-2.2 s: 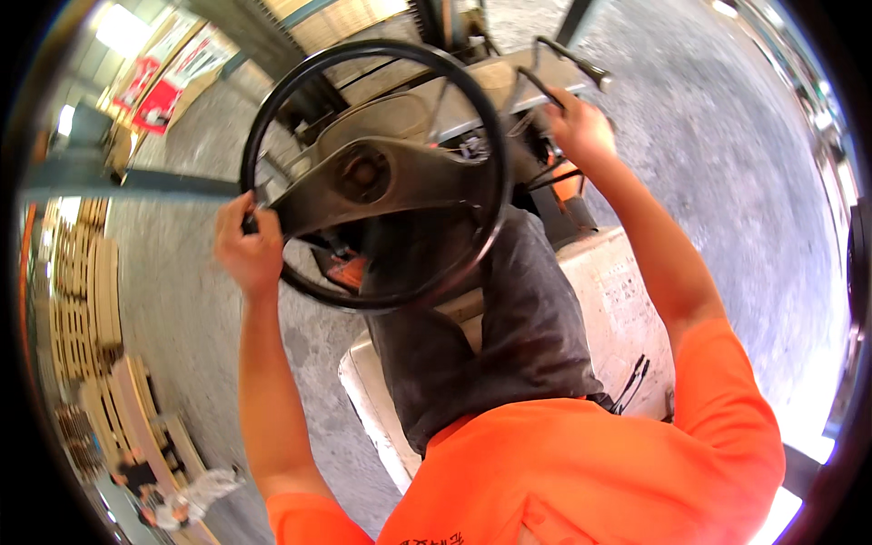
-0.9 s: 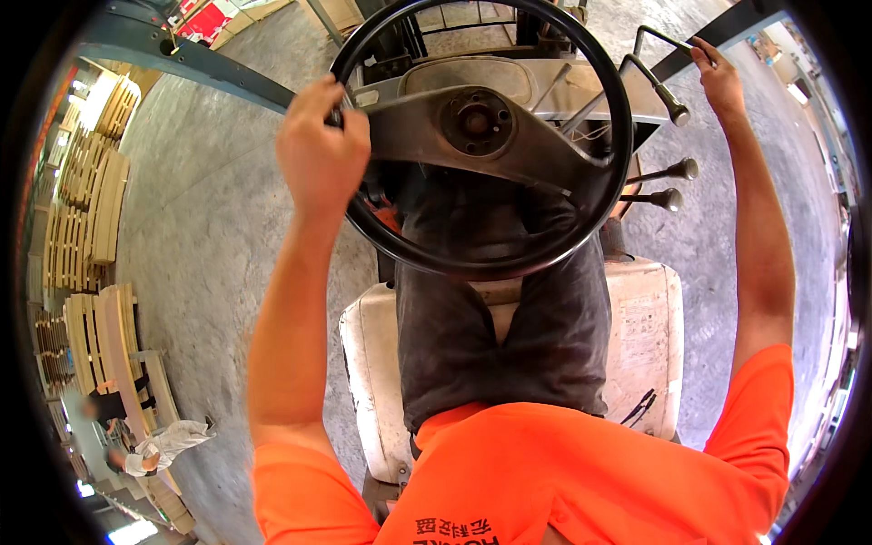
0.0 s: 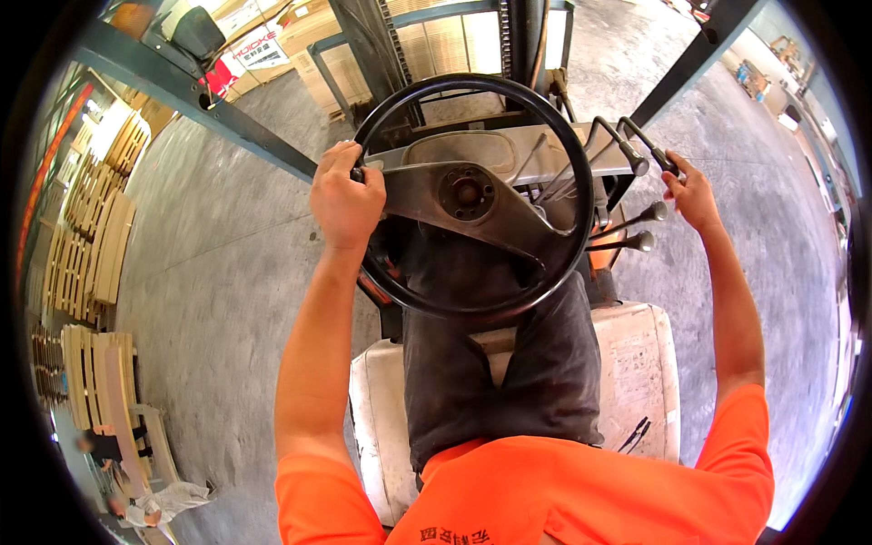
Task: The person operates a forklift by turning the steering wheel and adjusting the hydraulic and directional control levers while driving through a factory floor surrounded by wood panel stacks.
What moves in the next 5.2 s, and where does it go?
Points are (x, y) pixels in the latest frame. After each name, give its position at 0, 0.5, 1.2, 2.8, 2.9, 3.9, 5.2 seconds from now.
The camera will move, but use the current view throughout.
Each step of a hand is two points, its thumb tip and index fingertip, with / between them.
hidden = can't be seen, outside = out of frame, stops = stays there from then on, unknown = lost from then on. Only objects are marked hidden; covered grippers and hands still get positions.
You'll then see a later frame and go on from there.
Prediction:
hydraulic lift lever: (632, 157) (624, 146) (618, 98) (653, 156) stops
hydraulic tilt lever: (668, 165) (660, 157) hidden (654, 147) (655, 150) (660, 170) (660, 113)
left hand: (362, 165)/(355, 146) (366, 134)/(364, 118) (414, 81)/(411, 66) (510, 72)/(511, 55) (511, 72)/(511, 55) (521, 71)/(521, 54) (508, 63)/(506, 46)
right hand: (665, 171)/(667, 154) (615, 152)/(618, 136) (608, 93)/(613, 98) (657, 149)/(656, 165) (658, 150)/(656, 166) (663, 172)/(660, 179) (664, 113)/(658, 110)

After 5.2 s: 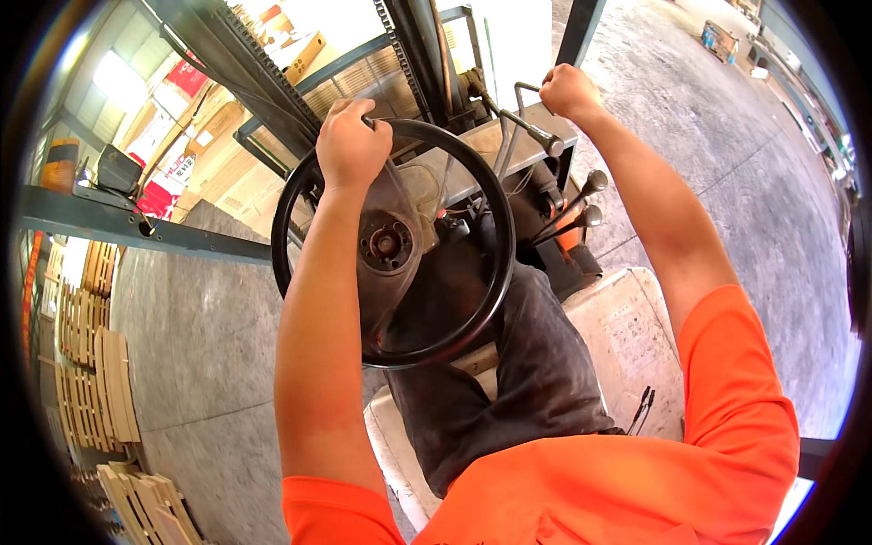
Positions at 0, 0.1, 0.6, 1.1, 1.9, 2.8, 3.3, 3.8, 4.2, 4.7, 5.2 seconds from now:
hydraulic lift lever: (542, 139) (542, 139) (542, 139) (542, 139) (536, 167) (548, 134) stops
hydraulic tilt lever: (546, 91) (541, 86) (545, 87) (555, 104) (567, 131) (569, 141) (569, 157) (583, 159) (588, 156) (574, 125) (574, 125)
direction lever with knob: (587, 217) (587, 217) (587, 217) (587, 217) (587, 217) (587, 217) (587, 217) (587, 217) (587, 217) (587, 217) (598, 259)
left hand: (374, 120)/(369, 103) (368, 120)/(364, 105) (355, 126)/(347, 110) (401, 118)/(397, 103) (399, 122)/(393, 104) (391, 123)/(386, 107) (397, 123)/(393, 108) (410, 120)/(403, 103) (486, 150)/(488, 140) (412, 334)/(418, 327) (309, 287)/(308, 274)
right hand: (551, 88)/(546, 88) (546, 83)/(544, 83) (543, 86)/(547, 86) (547, 107)/(542, 102) (542, 172)/(544, 158) (563, 136)/(566, 154) (570, 163)/(574, 171) (578, 161)/(579, 164) (582, 155)/(584, 160) (576, 191)/(576, 180) (597, 259)/(596, 254)

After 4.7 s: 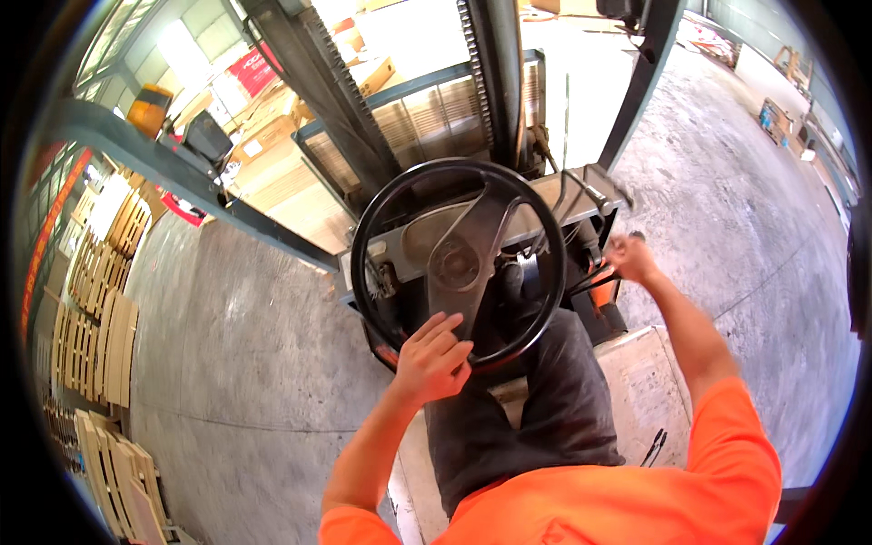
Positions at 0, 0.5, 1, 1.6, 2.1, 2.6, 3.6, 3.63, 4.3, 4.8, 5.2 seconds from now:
black steering wheel: (456, 264) (451, 265) (443, 266) (463, 263) (429, 265) (451, 266) (455, 268) (456, 267) (474, 275) (487, 287) (505, 303)
hydraulic lift lever: (595, 198) (595, 198) (595, 198) (595, 198) (595, 198) (595, 198) (578, 182) (580, 185) (603, 205) (607, 201) (604, 187)
hydraulic tilt lever: (620, 193) (620, 193) (620, 193) (620, 193) (620, 193) (607, 213) (629, 168) stops
direction lever with knob: (620, 271) (626, 315) (628, 339) (631, 334) (656, 343) stops
left hand: (460, 351)/(468, 345) (374, 294)/(376, 283) (416, 166)/(410, 155) (482, 343)/(489, 341) (345, 240)/(344, 227) (359, 248)/(356, 234) (363, 251)/(357, 235) (365, 250)/(359, 234) (393, 258)/(386, 247) (394, 278)/(386, 266) (516, 372)/(513, 360)
right hand: (614, 252)/(615, 242) (624, 316)/(624, 312) (619, 348)/(623, 348) (615, 335)/(620, 341) (620, 290)/(620, 284) (615, 216)/(613, 218) (582, 194)/(579, 184) (585, 198)/(583, 188) (611, 211)/(603, 193) (606, 202)/(597, 185) (603, 188)/(597, 177)

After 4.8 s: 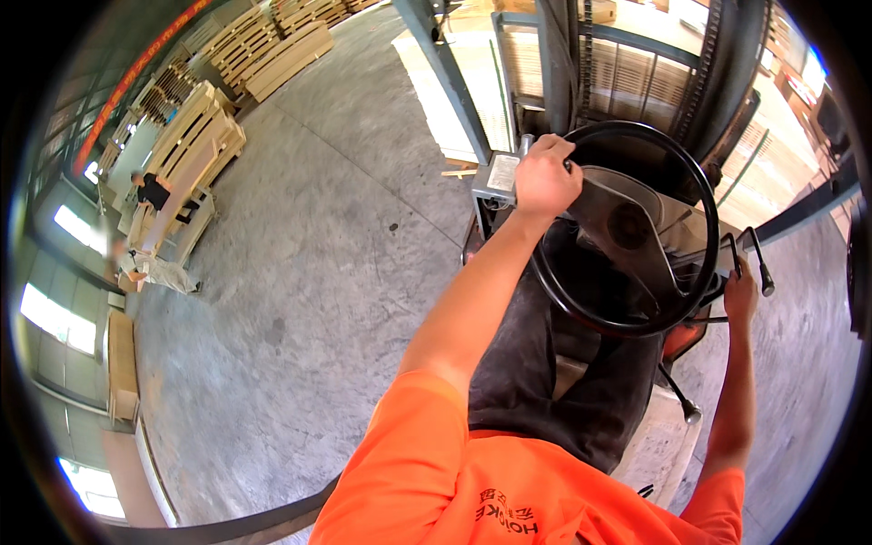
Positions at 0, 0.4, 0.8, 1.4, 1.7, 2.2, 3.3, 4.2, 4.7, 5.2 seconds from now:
black steering wheel: (625, 228) (632, 246) (643, 269) (721, 393) (747, 411) (799, 431) hidden hidden hidden hidden
hydraulic lift lever: (737, 270) (743, 260) (755, 266) (811, 345) (842, 342) hidden hidden hidden hidden hidden
left hand: (570, 161)/(571, 148) (593, 303)/(601, 291) (676, 379)/(684, 365) (796, 330)/(804, 310) (802, 265)/(799, 237) (747, 528)/(756, 513) unknown
right hand: (734, 273)/(739, 256) (740, 262)/(743, 250) (749, 267)/(749, 252) (788, 329)/(785, 317) (811, 331)/(809, 322) (825, 339)/(825, 328) (821, 426)/(820, 422) unknown

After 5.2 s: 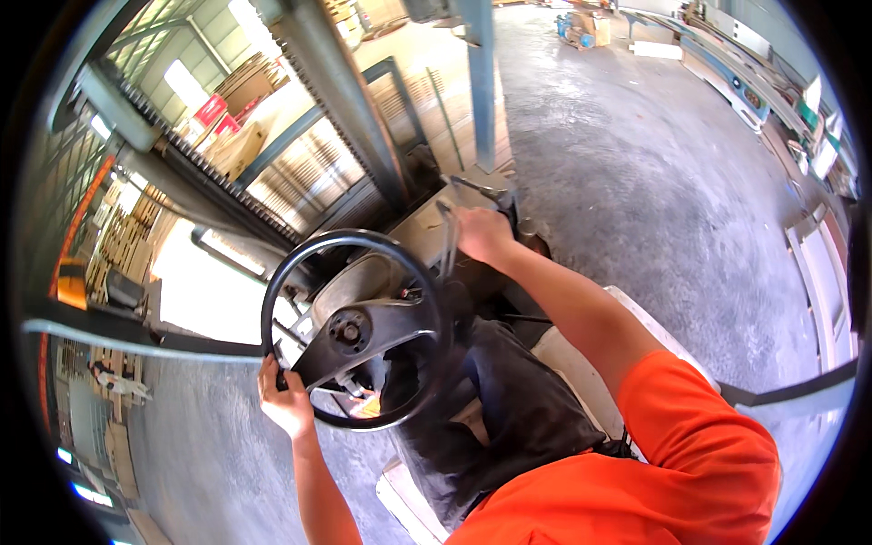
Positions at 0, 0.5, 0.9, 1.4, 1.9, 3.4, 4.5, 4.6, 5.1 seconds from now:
black steering wheel: (353, 330) (555, 451) outside outside hidden (525, 544) (242, 494) (240, 480) (255, 455)
hydraulic lift lever: (455, 218) (761, 346) hidden hidden hidden hidden (204, 543) (197, 507) (235, 466)
direction lever with knob: (603, 307) (603, 307) (603, 307) (702, 402) (684, 364) (624, 339) (520, 356) stops
left hand: (276, 375)/(269, 363) (457, 535)/(438, 525) outside unknown
right hand: (452, 224)/(451, 216) (644, 284)/(632, 267) (718, 371)/(717, 336) (736, 444)/(738, 438) (736, 428)/(735, 422) (664, 395)/(665, 386) (353, 416)/(357, 377) (328, 389)/(333, 363) (330, 378)/(332, 361)

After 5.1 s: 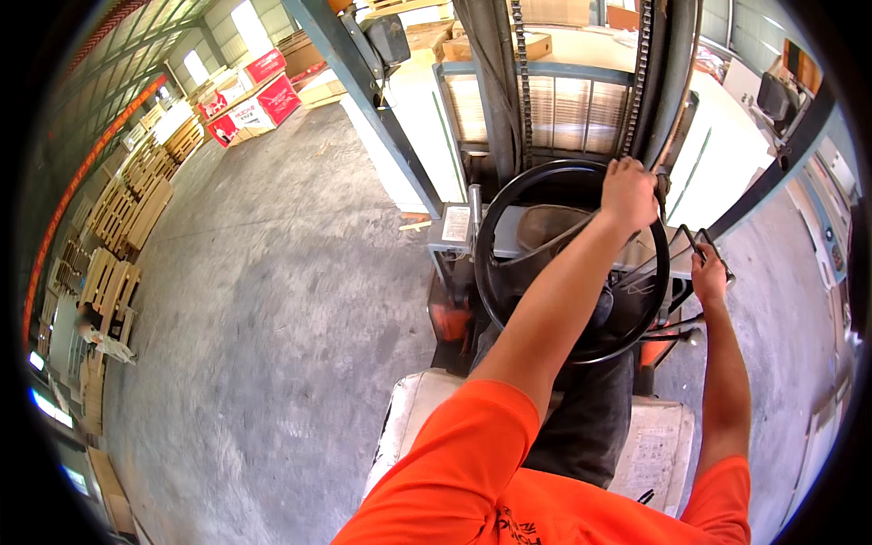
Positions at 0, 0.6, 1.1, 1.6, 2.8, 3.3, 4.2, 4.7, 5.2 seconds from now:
black steering wheel: (572, 263) (536, 195) (555, 152) (556, 129) (560, 98) (558, 98) (539, 89) stops
hydraulic lift lever: (700, 255) (648, 163) (666, 81) (655, 62) (624, 69) (617, 68) (591, 49) stops
left hand: (648, 195)/(648, 187) (557, 116)/(553, 108) (530, 82)/(525, 79) (494, 113)/(493, 109) (591, 135)/(594, 129) (601, 123)/(603, 117) (510, 97)/(510, 94) stops
right hand: (696, 253)/(699, 244) (654, 199)/(659, 195) (662, 154)/(664, 152) (652, 138)/(654, 135) (638, 120)/(639, 118) (629, 118)/(630, 117) (608, 99)/(610, 98) stops

